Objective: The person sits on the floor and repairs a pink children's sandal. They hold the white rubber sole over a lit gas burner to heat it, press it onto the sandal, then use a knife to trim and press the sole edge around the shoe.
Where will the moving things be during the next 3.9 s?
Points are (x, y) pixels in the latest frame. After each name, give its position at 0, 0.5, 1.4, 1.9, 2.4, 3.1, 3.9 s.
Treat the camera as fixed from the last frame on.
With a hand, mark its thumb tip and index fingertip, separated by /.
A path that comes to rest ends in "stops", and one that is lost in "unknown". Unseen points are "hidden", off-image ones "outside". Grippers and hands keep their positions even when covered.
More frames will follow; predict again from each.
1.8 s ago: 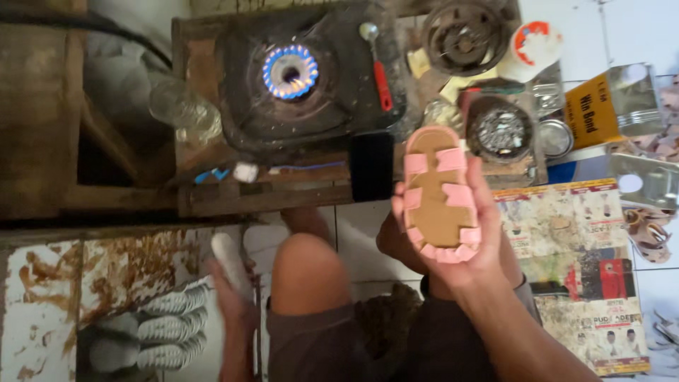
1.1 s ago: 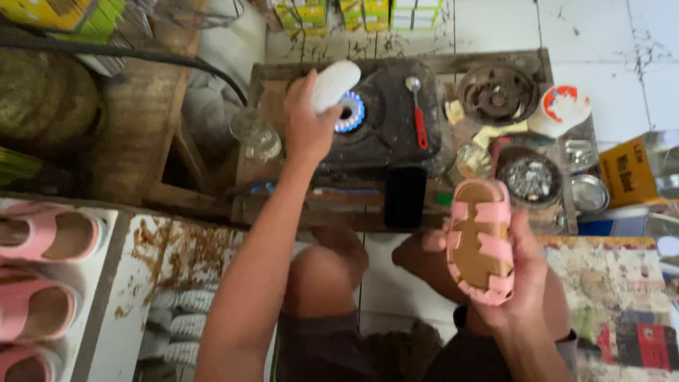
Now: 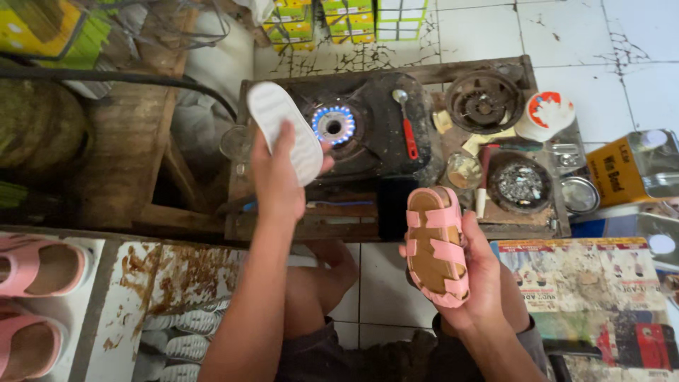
pink child's sandal on a wooden last: (436, 246) (431, 209) (298, 89) (329, 116) (337, 132) (443, 265) (408, 371)
white rubber sole: (285, 133) (323, 137) (359, 259) (350, 259) (343, 254) (335, 270) (374, 350)
left hand: (289, 120)/(278, 105) (333, 160)/(310, 130) (351, 255)/(369, 227) (336, 250)/(350, 213) (322, 240)/(338, 211) (290, 248)/(317, 216) (350, 348)/(371, 304)
right hand: (473, 216)/(427, 211) (445, 172)/(413, 172) (278, 91)/(299, 78) (312, 114)/(339, 113) (308, 125)/(331, 117) (481, 226)/(415, 219) outside/(431, 328)

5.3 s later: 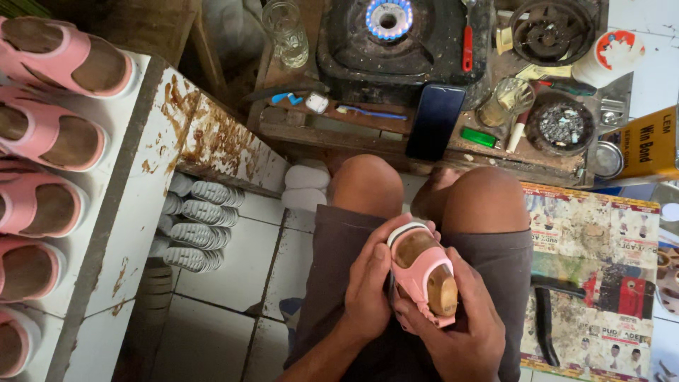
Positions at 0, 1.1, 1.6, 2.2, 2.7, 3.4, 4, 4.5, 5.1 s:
pink child's sandal on a wooden last: (424, 276) (421, 295) (410, 328) (410, 331) (411, 332) (425, 335) (430, 377) outside outside
white rubber sole: (401, 246) (400, 258) (392, 287) (393, 290) (392, 291) (399, 297) (427, 326) (454, 372) (432, 352)
left hand: (381, 247)/(407, 219) (378, 265)/(407, 239) (357, 295)/(396, 263) (355, 303)/(393, 269) (359, 301)/(396, 271) (373, 307)/(404, 275) (399, 317)/(432, 306) outside/(457, 337) (398, 352)/(423, 352)
right hand: (402, 299)/(451, 252) (395, 318)/(451, 271) (427, 332)/(438, 297) (404, 341)/(442, 306) (395, 344)/(445, 306) (400, 353)/(391, 308) outside/(452, 378) outside/(504, 353) outside/(466, 362)

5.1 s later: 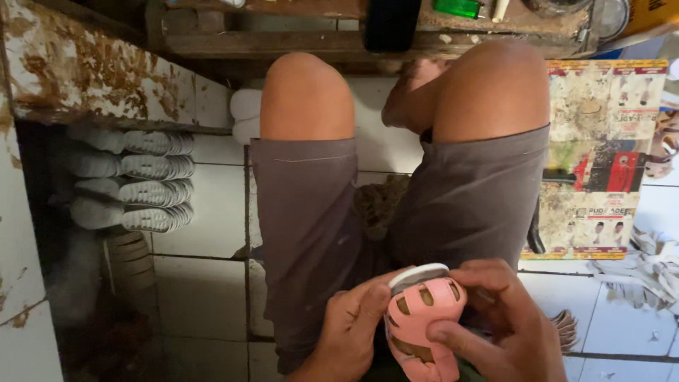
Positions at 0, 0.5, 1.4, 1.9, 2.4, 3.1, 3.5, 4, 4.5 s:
pink child's sandal on a wooden last: (424, 324) (419, 330) (414, 114) (437, 77) (441, 134) (404, 269) (406, 276) (421, 258) (416, 245)
white rubber sole: (418, 276) (413, 287) (423, 151) (439, 108) (440, 166) (440, 250) (437, 250) (455, 230) (460, 232)
black cobbler's hammer: (545, 183) (545, 183) (545, 183) (545, 183) (545, 183) (545, 183) (545, 183) (545, 183) (521, 201)
left hand: (381, 285)/(409, 277) (377, 294)/(405, 289) (437, 168)/(408, 68) (462, 123)/(448, 37) (454, 183)/(458, 108) (394, 275)/(404, 189) (410, 301)/(406, 214) (471, 314)/(434, 196) (423, 247)/(440, 167)
right hand: (439, 328)/(454, 280) (429, 339)/(448, 288) (402, 228)/(451, 166) (462, 132)/(484, 88) (497, 187)/(428, 181) (458, 262)/(464, 202) (452, 270)/(453, 219) (478, 252)/(476, 208) (505, 205)/(514, 186)

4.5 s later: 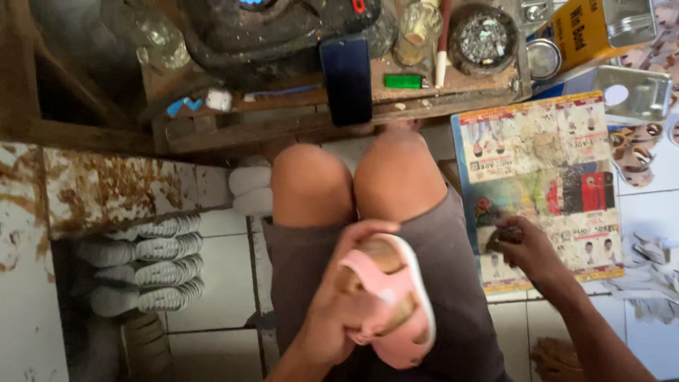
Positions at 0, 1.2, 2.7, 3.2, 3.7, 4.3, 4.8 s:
pink child's sandal on a wooden last: (384, 301) (371, 279) (405, 342) (398, 305) (384, 281) (382, 290) (379, 288)
white rubber sole: (419, 284) (405, 267) (430, 320) (406, 282) (402, 264) (412, 279) (407, 271)
black cobbler's hammer: (503, 233) (518, 290) (516, 268) (489, 223) (483, 215) (521, 319) (524, 323)
left hand: (385, 304)/(398, 227) (355, 272)/(374, 224) (397, 374)/(407, 319) (419, 335)/(398, 286) (402, 298)/(400, 273) (374, 277)/(387, 250) (361, 254)/(375, 245)
right hand: (491, 238)/(496, 218) (466, 318)/(443, 295) (494, 278)/(444, 278) (459, 275)/(427, 269) (455, 263)/(421, 255) (464, 336)/(439, 311) (480, 343)/(448, 319)

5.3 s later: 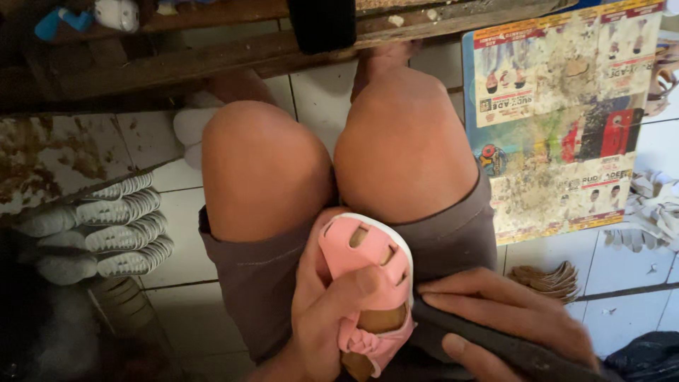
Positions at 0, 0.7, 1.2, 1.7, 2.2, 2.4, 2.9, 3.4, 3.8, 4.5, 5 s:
pink child's sandal on a wooden last: (367, 292) (369, 286) (375, 286) (378, 287) (384, 283) (386, 280) (401, 297) (406, 318) (333, 246) (335, 228) (341, 229)
white rubber sole: (405, 261) (407, 264) (414, 267) (416, 266) (403, 254) (406, 253) (411, 267) (381, 235) (381, 212) (382, 187) (395, 187)
black cobbler's hammer: (515, 348) (540, 302) (549, 292) (561, 301) (573, 287) (581, 282) (586, 251) (627, 233) (528, 296) (542, 306) (539, 321)
left hand: (369, 279)/(365, 228) (363, 275)/(370, 224) (372, 283)/(378, 231) (374, 269)/(386, 230) (410, 319)/(397, 263) (412, 316)/(399, 259) (433, 325)/(407, 268) (438, 341)/(417, 259) (334, 231)/(326, 196) (349, 213)/(331, 170) (349, 205)/(340, 169)
right hand: (456, 340)/(438, 302) (465, 314)/(440, 277) (475, 302)/(441, 267) (480, 313)/(449, 274) (495, 307)/(456, 268) (494, 315)/(455, 275) (512, 297)/(459, 265) (578, 260)/(502, 230) (503, 299)/(454, 249) (482, 294)/(457, 241) (497, 305)/(460, 242)

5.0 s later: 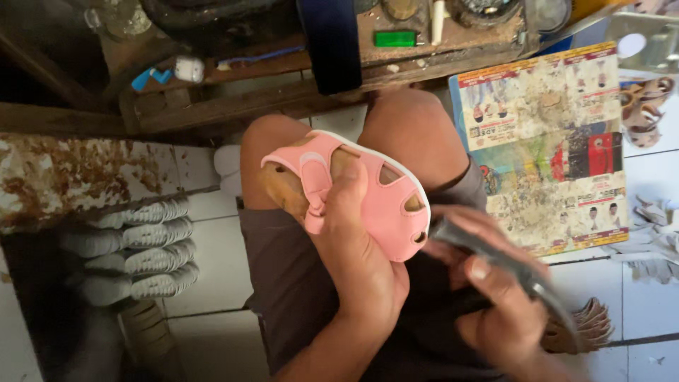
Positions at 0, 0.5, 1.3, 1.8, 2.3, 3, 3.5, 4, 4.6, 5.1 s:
pink child's sandal on a wooden last: (346, 196) (331, 210) (346, 230) (358, 238) (349, 241) (353, 228) (350, 234) (364, 245) (430, 255) (443, 279)
white rubber sole: (385, 162) (366, 179) (380, 191) (388, 195) (381, 215) (382, 204) (380, 206) (395, 220) (415, 216) (434, 235)
black cobbler's hammer: (511, 271) (508, 272) (523, 241) (528, 232) (514, 254) (502, 244) (511, 247) (507, 219) (512, 180) (557, 190)
left hand: (351, 171)/(346, 154) (362, 215)/(309, 176) (370, 225)/(315, 166) (363, 229)/(343, 173) (339, 249)/(335, 186) (373, 236)/(378, 190) (371, 248)/(365, 191) (388, 273)/(388, 215) (486, 323)/(427, 199) (498, 351)/(464, 206)
right hand: (473, 255)/(446, 218) (469, 278)/(436, 243) (469, 277)/(442, 253) (479, 271)/(447, 249) (458, 281)/(434, 258) (452, 270)/(433, 244) (459, 279)/(439, 252) (476, 255)/(439, 233) (494, 188)/(507, 161) (446, 322)/(481, 226)

